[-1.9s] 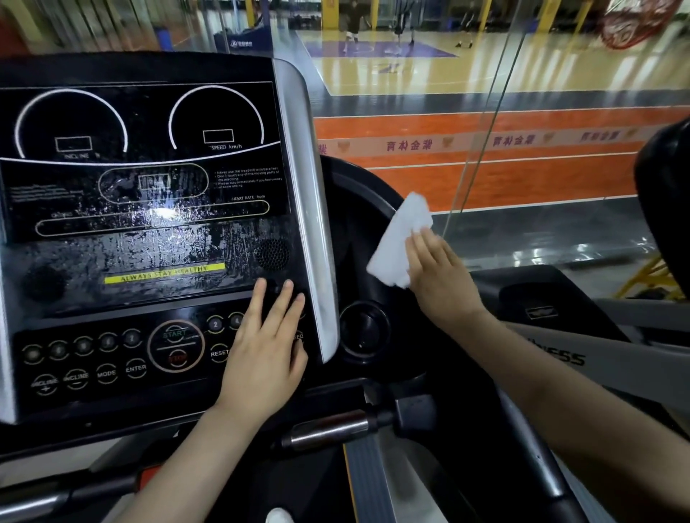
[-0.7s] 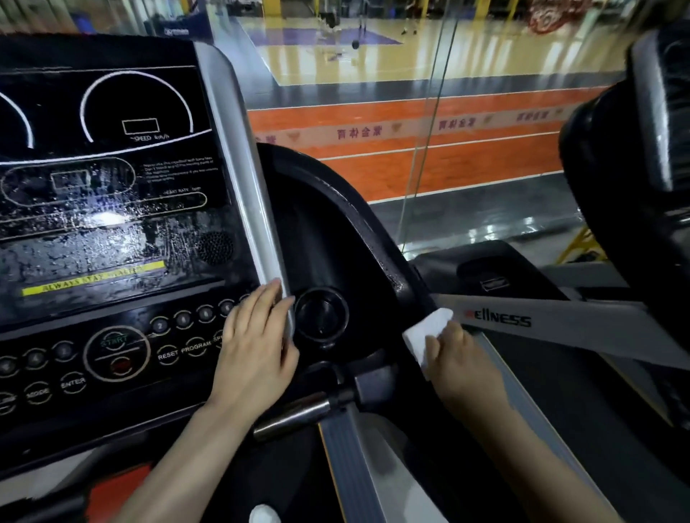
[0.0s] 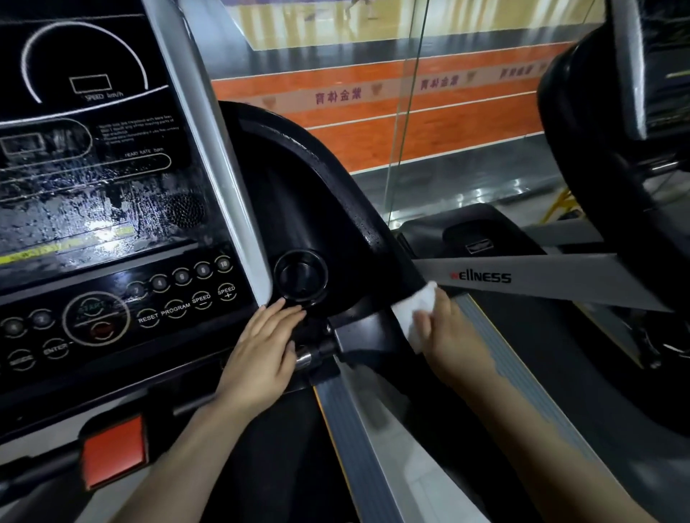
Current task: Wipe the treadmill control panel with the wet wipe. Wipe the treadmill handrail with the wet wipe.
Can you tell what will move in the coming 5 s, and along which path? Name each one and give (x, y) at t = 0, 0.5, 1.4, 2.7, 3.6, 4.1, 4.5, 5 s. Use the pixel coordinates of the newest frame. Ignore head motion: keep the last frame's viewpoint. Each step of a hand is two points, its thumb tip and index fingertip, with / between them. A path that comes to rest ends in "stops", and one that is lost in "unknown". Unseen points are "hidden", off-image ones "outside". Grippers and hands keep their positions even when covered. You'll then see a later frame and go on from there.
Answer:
white wet wipe: (414, 313) (345, 295) (447, 343) outside outside outside outside (477, 360)
left hand: (291, 340)/(304, 311) (270, 351)/(293, 319) (326, 407)/(359, 382) outside outside outside (590, 510)/(595, 476) (439, 422)/(459, 382)
right hand: (419, 315)/(438, 290) (332, 307)/(344, 300) (418, 349)/(456, 328) outside outside outside outside (482, 366)/(460, 383)

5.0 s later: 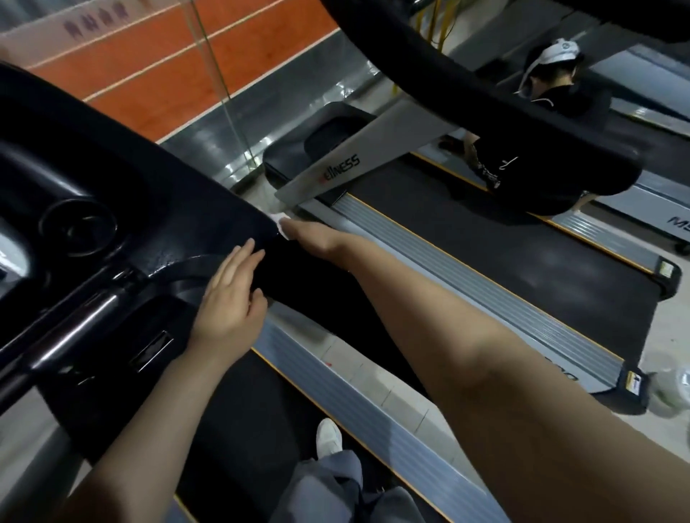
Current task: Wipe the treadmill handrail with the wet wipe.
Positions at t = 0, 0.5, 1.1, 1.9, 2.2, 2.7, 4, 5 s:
white wet wipe: (279, 223) (457, 335) (578, 447) (632, 499) (517, 430) (286, 288) (501, 462) (576, 479)
left hand: (256, 287)/(260, 247) (369, 339)/(377, 299) (522, 422)/(559, 403) (546, 438)/(552, 416) (379, 362)/(388, 338) (207, 385)/(217, 352) (425, 488)/(434, 445) outside
right hand: (281, 225)/(278, 251) (457, 336)/(457, 361) (584, 480)/(579, 484) outside/(646, 489) (557, 467)/(525, 416) (305, 327)/(280, 302) (546, 491)/(493, 481) (639, 505)/(602, 493)

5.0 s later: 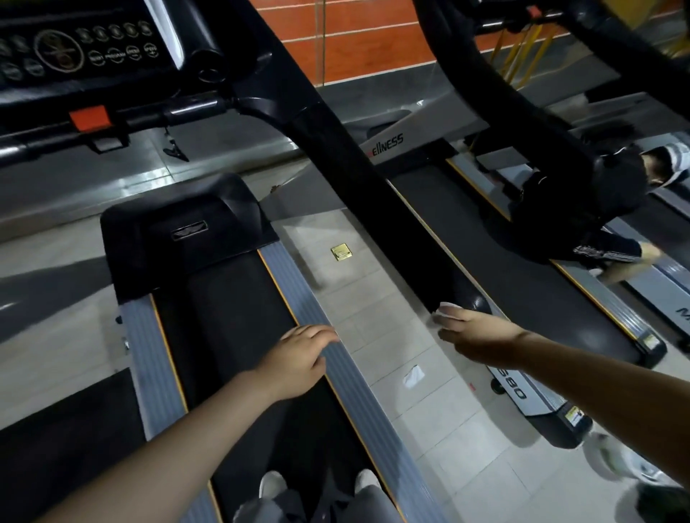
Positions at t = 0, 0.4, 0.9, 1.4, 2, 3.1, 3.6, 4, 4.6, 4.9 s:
white wet wipe: (445, 313) (455, 321) (452, 328) (349, 345) (0, 390) (31, 151) (23, 155) (29, 153) (48, 140) (79, 110)
left hand: (324, 351)/(341, 331) (373, 365)/(381, 340) (342, 390)/(339, 360) (244, 428)/(236, 393) outside outside outside outside outside (5, 148)/(10, 125)
right hand: (478, 335)/(458, 326) (493, 339)/(461, 337) (480, 341)/(477, 339) (348, 341)/(358, 348) outside/(14, 384) (24, 162)/(17, 134) (38, 161)/(33, 143) (25, 168)/(28, 157) (59, 148)/(59, 144) (96, 113)/(73, 107)

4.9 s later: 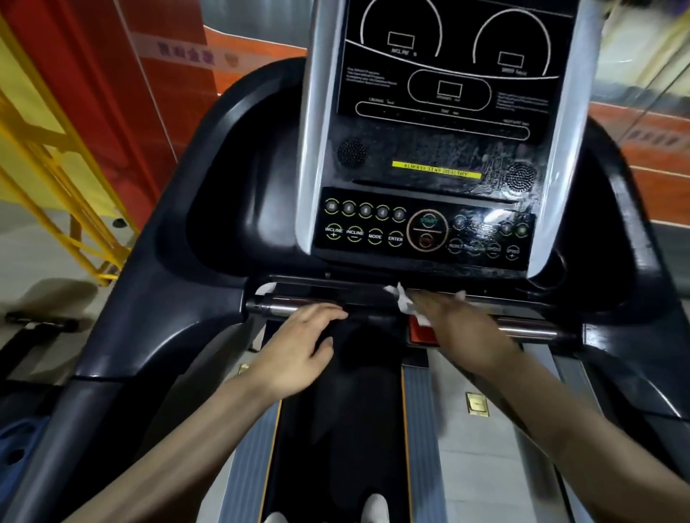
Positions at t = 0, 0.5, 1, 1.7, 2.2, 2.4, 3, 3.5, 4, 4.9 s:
white wet wipe: (411, 303) (414, 299) (447, 325) (445, 331) (481, 308) (518, 324) (541, 336) (547, 352) (536, 330) (355, 274)
left hand: (330, 333)/(347, 307) (371, 319)/(371, 295) (426, 307)/(426, 291) (435, 300)/(431, 298) (443, 301)/(433, 297) (442, 300)/(433, 297) (441, 300)/(433, 298) (440, 301)/(433, 297) (439, 301)/(432, 299) (302, 291)/(301, 273)
right hand: (428, 319)/(405, 296) (416, 300)/(412, 317) (457, 316)/(450, 315) (441, 333)/(441, 310) (497, 316)/(477, 302) (526, 331)/(507, 314) (519, 308)/(523, 326) (509, 306)/(518, 324) (542, 350)/(524, 315) (374, 280)/(348, 266)

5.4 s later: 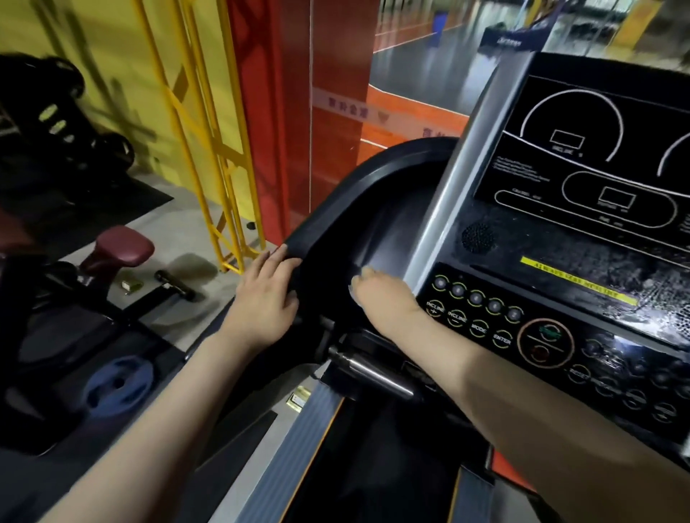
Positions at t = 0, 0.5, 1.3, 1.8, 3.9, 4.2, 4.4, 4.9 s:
white wet wipe: (353, 290) (389, 271) hidden hidden hidden (374, 195) (302, 269) (315, 286)
left hand: (289, 296)/(295, 268) (296, 303)/(299, 274) (296, 303)/(297, 274) (296, 304)/(298, 277) (290, 291)/(294, 261) (286, 289)/(293, 260) (273, 281)/(278, 246) (272, 287)/(280, 247)
right hand: (372, 293)/(362, 288) (405, 265)/(400, 263) (400, 296)/(393, 282) (423, 205)/(428, 206) unknown

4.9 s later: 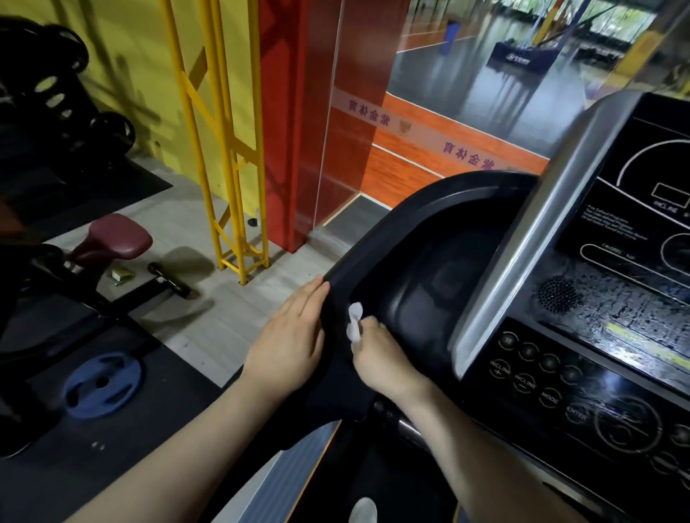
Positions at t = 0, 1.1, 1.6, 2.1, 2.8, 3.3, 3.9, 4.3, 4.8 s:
white wet wipe: (355, 322) (433, 358) (449, 394) (423, 315) (450, 188) (472, 169) (419, 189) (261, 352) (272, 374)
left hand: (312, 326)/(324, 279) (311, 324)/(323, 281) (312, 323)/(323, 279) (313, 321)/(324, 280) (315, 320)/(325, 278) (314, 320)/(325, 276) (259, 335)/(261, 314) (225, 361)/(240, 355) (213, 375)/(231, 358)
right hand: (351, 331)/(357, 334) (420, 341)/(422, 333) (433, 365)/(436, 370) (412, 359)/(425, 322) (456, 236)/(455, 194) (496, 183)/(496, 166) (407, 202)/(407, 206) (281, 364)/(261, 351) (294, 412)/(274, 364)

